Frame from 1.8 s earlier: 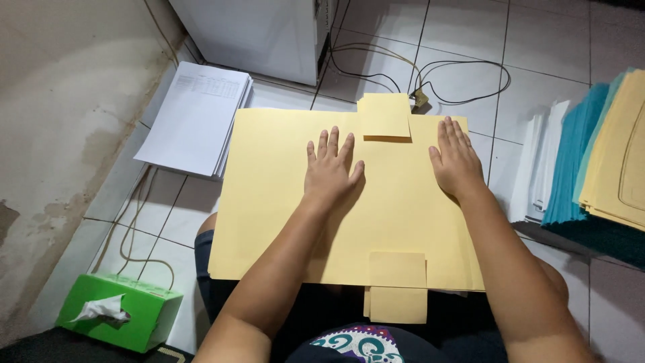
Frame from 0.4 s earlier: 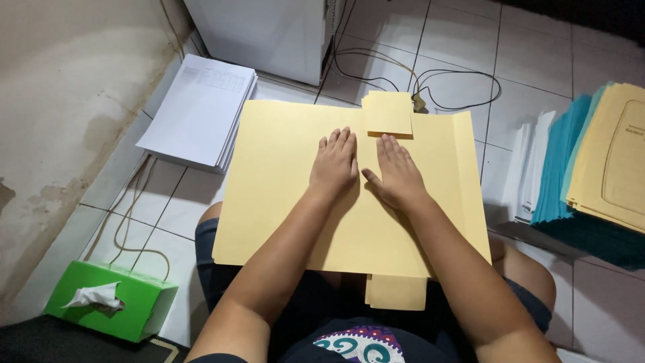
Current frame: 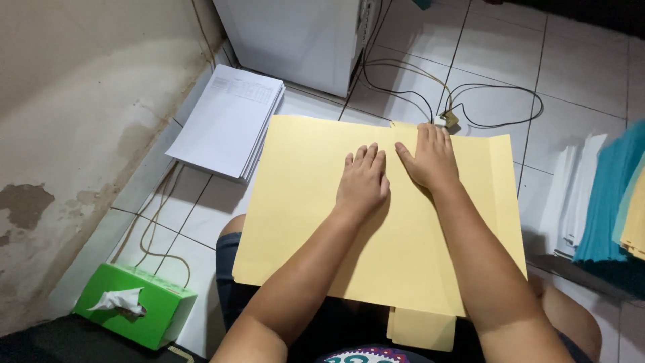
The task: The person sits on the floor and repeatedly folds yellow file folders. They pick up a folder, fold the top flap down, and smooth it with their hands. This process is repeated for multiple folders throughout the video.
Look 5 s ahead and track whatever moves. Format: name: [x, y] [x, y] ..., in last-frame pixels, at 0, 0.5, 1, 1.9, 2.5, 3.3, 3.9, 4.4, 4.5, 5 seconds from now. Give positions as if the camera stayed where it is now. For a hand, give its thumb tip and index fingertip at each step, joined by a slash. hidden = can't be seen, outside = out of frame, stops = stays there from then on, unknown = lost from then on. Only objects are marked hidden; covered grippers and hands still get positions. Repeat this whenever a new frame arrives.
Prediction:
yellow file folder: [381, 212] [381, 209] [375, 207] [374, 209] [378, 205] [376, 210] [372, 207] [374, 205] [374, 204] [369, 205]
left hand: [384, 176]/[383, 153] [386, 173]/[376, 147] [392, 191]/[385, 163] [398, 146]/[386, 124] [397, 205]/[395, 178] [393, 201]/[386, 174] [391, 201]/[384, 174] [397, 170]/[381, 142] [395, 153]/[380, 129] [454, 288]/[455, 247]
right hand: [394, 143]/[418, 132] [413, 139]/[435, 126] [452, 229]/[486, 211] [457, 225]/[491, 208] [372, 301]/[384, 261] [374, 144]/[391, 128] [455, 187]/[481, 169] [449, 228]/[480, 207] [450, 228]/[481, 206] [457, 228]/[486, 207]

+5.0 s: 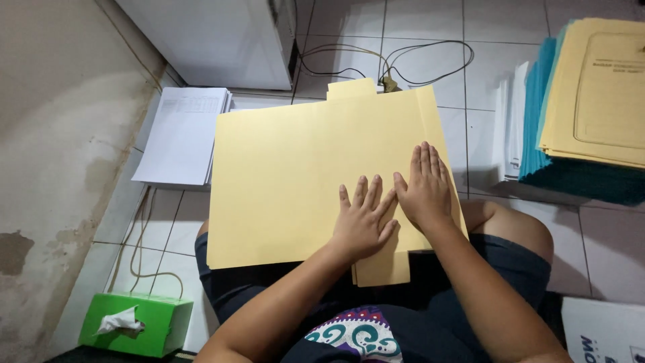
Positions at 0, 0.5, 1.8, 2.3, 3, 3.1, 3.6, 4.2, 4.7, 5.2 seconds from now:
yellow file folder: [328, 179] [323, 184] [271, 182] stops
yellow file folder: [602, 93] outside [439, 158] [369, 161] [370, 173] stops
left hand: [398, 225]/[394, 190] [434, 193]/[432, 163] [405, 183]/[408, 158] [314, 186]/[311, 157] [327, 198]/[317, 169] [328, 201]/[317, 169] [328, 205]/[317, 169] stops
right hand: [394, 174]/[417, 150] [539, 152]/[544, 141] [429, 223]/[428, 210] [420, 202]/[436, 171] [422, 201]/[435, 163] [420, 200]/[433, 163] [423, 201]/[435, 167] [429, 199]/[440, 169] [434, 197]/[435, 168] [420, 191]/[419, 168]

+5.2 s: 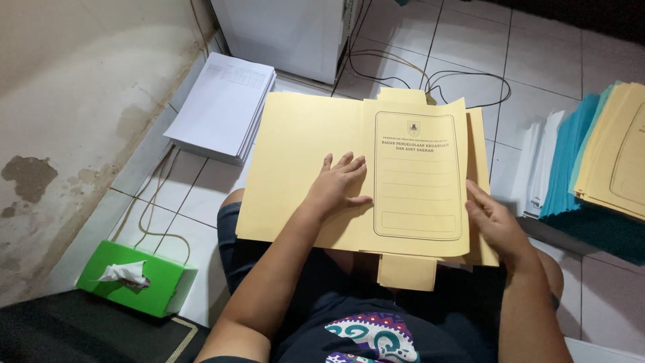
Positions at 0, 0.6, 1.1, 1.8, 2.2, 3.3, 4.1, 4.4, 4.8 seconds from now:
yellow file folder: [417, 177] [365, 174] [368, 176] [365, 176] [364, 175] [368, 181] stops
left hand: [372, 203]/[367, 167] [349, 180]/[356, 162] [245, 144]/[244, 129] [345, 142]/[349, 122] [347, 130]/[343, 116] [370, 153]/[369, 135] [371, 153]/[371, 132] stops
right hand: [466, 205]/[465, 183] [358, 214]/[360, 182] [356, 218]/[360, 187] [361, 161]/[363, 137] [358, 151]/[364, 127] [401, 233]/[402, 235] [384, 177]/[400, 155] [383, 134]/[398, 136] [382, 107]/[394, 106]

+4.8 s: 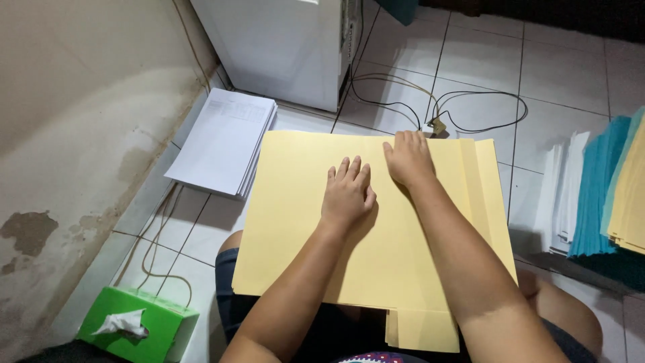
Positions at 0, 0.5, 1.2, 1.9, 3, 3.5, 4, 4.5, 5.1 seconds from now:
yellow file folder: [371, 217] [366, 219] [368, 219] [374, 222] [375, 222] [379, 228] [370, 224] [379, 231] [378, 231]
yellow file folder: [631, 197] [631, 197] [631, 197] [631, 197] [631, 197] [631, 197] [631, 197] outside outside
left hand: [368, 190]/[368, 166] [367, 187]/[365, 168] [382, 198]/[364, 171] [374, 188]/[364, 172] [387, 156]/[365, 134] [426, 261]/[419, 223] [479, 279]/[477, 241] [485, 275]/[483, 239] [477, 269]/[476, 233]
right hand: [382, 142]/[396, 139] [431, 188]/[460, 174] [454, 187]/[462, 166] [436, 247]/[456, 223] [432, 255]/[451, 231] [432, 257]/[452, 232] [491, 272]/[504, 251] [610, 236]/outside outside

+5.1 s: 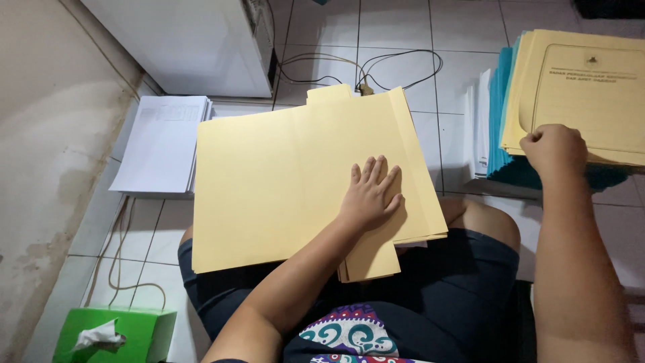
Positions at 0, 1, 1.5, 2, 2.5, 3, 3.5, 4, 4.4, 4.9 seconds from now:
yellow file folder: [312, 184] [244, 186] [244, 186] [244, 186] [244, 186] [244, 186] [244, 186] [244, 186] hidden hidden
yellow file folder: [590, 96] [410, 134] [366, 161] [371, 162] [367, 164] [367, 165] [362, 160] [327, 164] [313, 176] [317, 177]
left hand: [401, 195]/[396, 166] [335, 193]/[339, 174] [292, 178]/[290, 159] [304, 198]/[298, 166] [305, 201]/[299, 168] [306, 203]/[300, 167] [306, 201]/[301, 169] [294, 179]/[299, 169] [78, 208]/[87, 163] [313, 148]/[306, 128]
right hand: [531, 141]/[535, 152] [436, 190]/[464, 168] [400, 185]/[411, 156] [408, 186]/[415, 157] [402, 193]/[411, 162] [404, 193]/[412, 161] [401, 158]/[374, 177] [307, 229]/[301, 197] [303, 232]/[300, 198] [302, 229]/[303, 202]

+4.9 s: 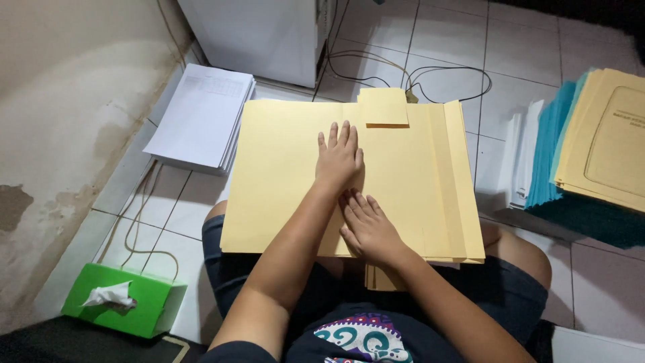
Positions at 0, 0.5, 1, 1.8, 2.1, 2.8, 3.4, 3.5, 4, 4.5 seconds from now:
left hand: [361, 151]/[355, 130] [359, 152]/[356, 130] [362, 153]/[359, 132] [357, 152]/[347, 130] [356, 150]/[344, 127] [353, 154]/[345, 131] [355, 151]/[348, 129] [355, 152]/[348, 130] [354, 149]/[346, 128] [349, 147]/[342, 126]
right hand: [338, 231]/[341, 204] [403, 195]/[433, 179] [423, 157]/[444, 140] [418, 137]/[434, 118] [412, 135]/[430, 115] [394, 280]/[383, 215] [363, 151]/[383, 131] [366, 142]/[384, 128] [345, 113]/[361, 106] [415, 137]/[431, 121]

